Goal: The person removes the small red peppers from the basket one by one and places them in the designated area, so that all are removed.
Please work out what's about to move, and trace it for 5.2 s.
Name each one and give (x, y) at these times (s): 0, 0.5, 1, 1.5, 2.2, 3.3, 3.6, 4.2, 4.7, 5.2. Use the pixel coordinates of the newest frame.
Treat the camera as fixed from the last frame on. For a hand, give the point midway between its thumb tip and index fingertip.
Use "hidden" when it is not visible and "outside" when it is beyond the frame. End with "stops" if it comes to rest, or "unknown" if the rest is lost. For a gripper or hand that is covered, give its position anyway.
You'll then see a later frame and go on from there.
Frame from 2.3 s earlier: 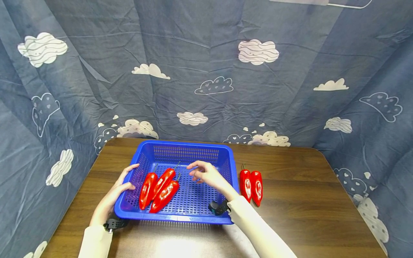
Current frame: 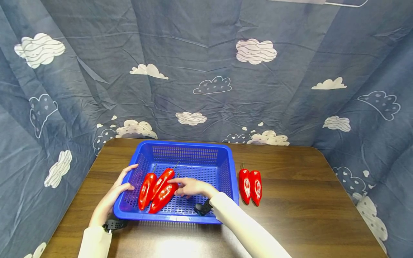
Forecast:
red pepper: (165, 197) (173, 194) (180, 194) (180, 194) (182, 190) (183, 179) (184, 178) (187, 176) (192, 176) (197, 177)
right hand: (178, 187) (184, 182) (185, 183) (185, 184) (186, 181) (187, 171) (188, 170) (192, 168) (197, 168) (203, 169)

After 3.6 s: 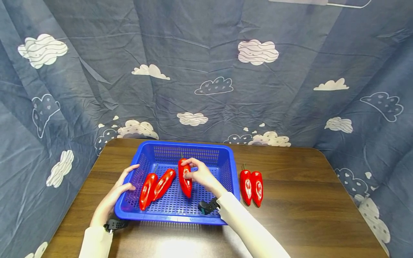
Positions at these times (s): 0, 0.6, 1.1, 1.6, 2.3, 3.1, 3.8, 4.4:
red pepper: (185, 178) (188, 177) (193, 177) (199, 177) (207, 177) (215, 176) (222, 174) (229, 173)
right hand: (190, 170) (193, 169) (198, 169) (204, 169) (212, 169) (220, 167) (227, 165) (235, 164)

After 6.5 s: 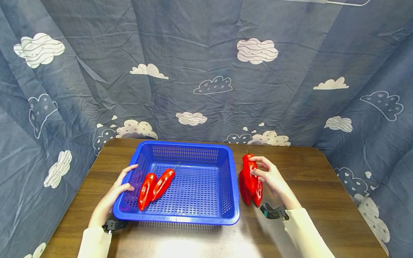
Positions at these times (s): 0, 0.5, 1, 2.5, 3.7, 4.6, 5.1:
red pepper: (250, 175) (255, 175) (260, 177) (269, 184) (267, 189) stops
right hand: (256, 164) (261, 165) (266, 166) (274, 176) (271, 180) (277, 176) (275, 171)

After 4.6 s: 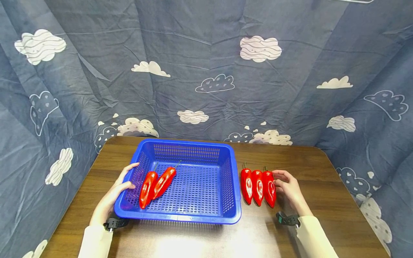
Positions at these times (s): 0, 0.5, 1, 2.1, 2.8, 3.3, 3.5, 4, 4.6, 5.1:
right hand: (279, 176) (276, 171) (269, 169) (253, 165) (245, 162) (239, 161) (236, 161) (225, 161) (212, 163) (204, 165)

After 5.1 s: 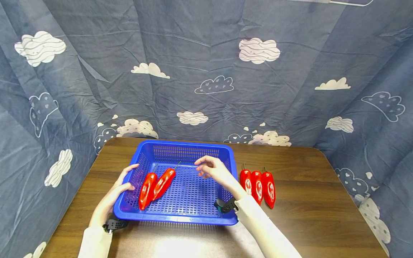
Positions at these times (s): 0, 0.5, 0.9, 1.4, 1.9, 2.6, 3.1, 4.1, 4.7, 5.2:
red pepper: (164, 184) (164, 184) (164, 184) (164, 184) (164, 184) (162, 185) (162, 185) (170, 189) (176, 184) (178, 182)
right hand: (203, 166) (198, 168) (192, 169) (186, 173) (182, 176) (174, 178) (172, 178) (174, 182) (178, 179) (180, 174)

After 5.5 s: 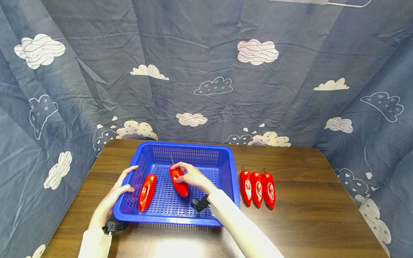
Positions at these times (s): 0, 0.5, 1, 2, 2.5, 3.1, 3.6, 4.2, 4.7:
red pepper: (179, 182) (183, 179) (188, 179) (203, 178) (210, 179) (215, 179) (219, 177) (227, 175) (234, 175)
right hand: (181, 175) (185, 173) (190, 172) (205, 170) (211, 169) (216, 169) (221, 166) (229, 164) (235, 163)

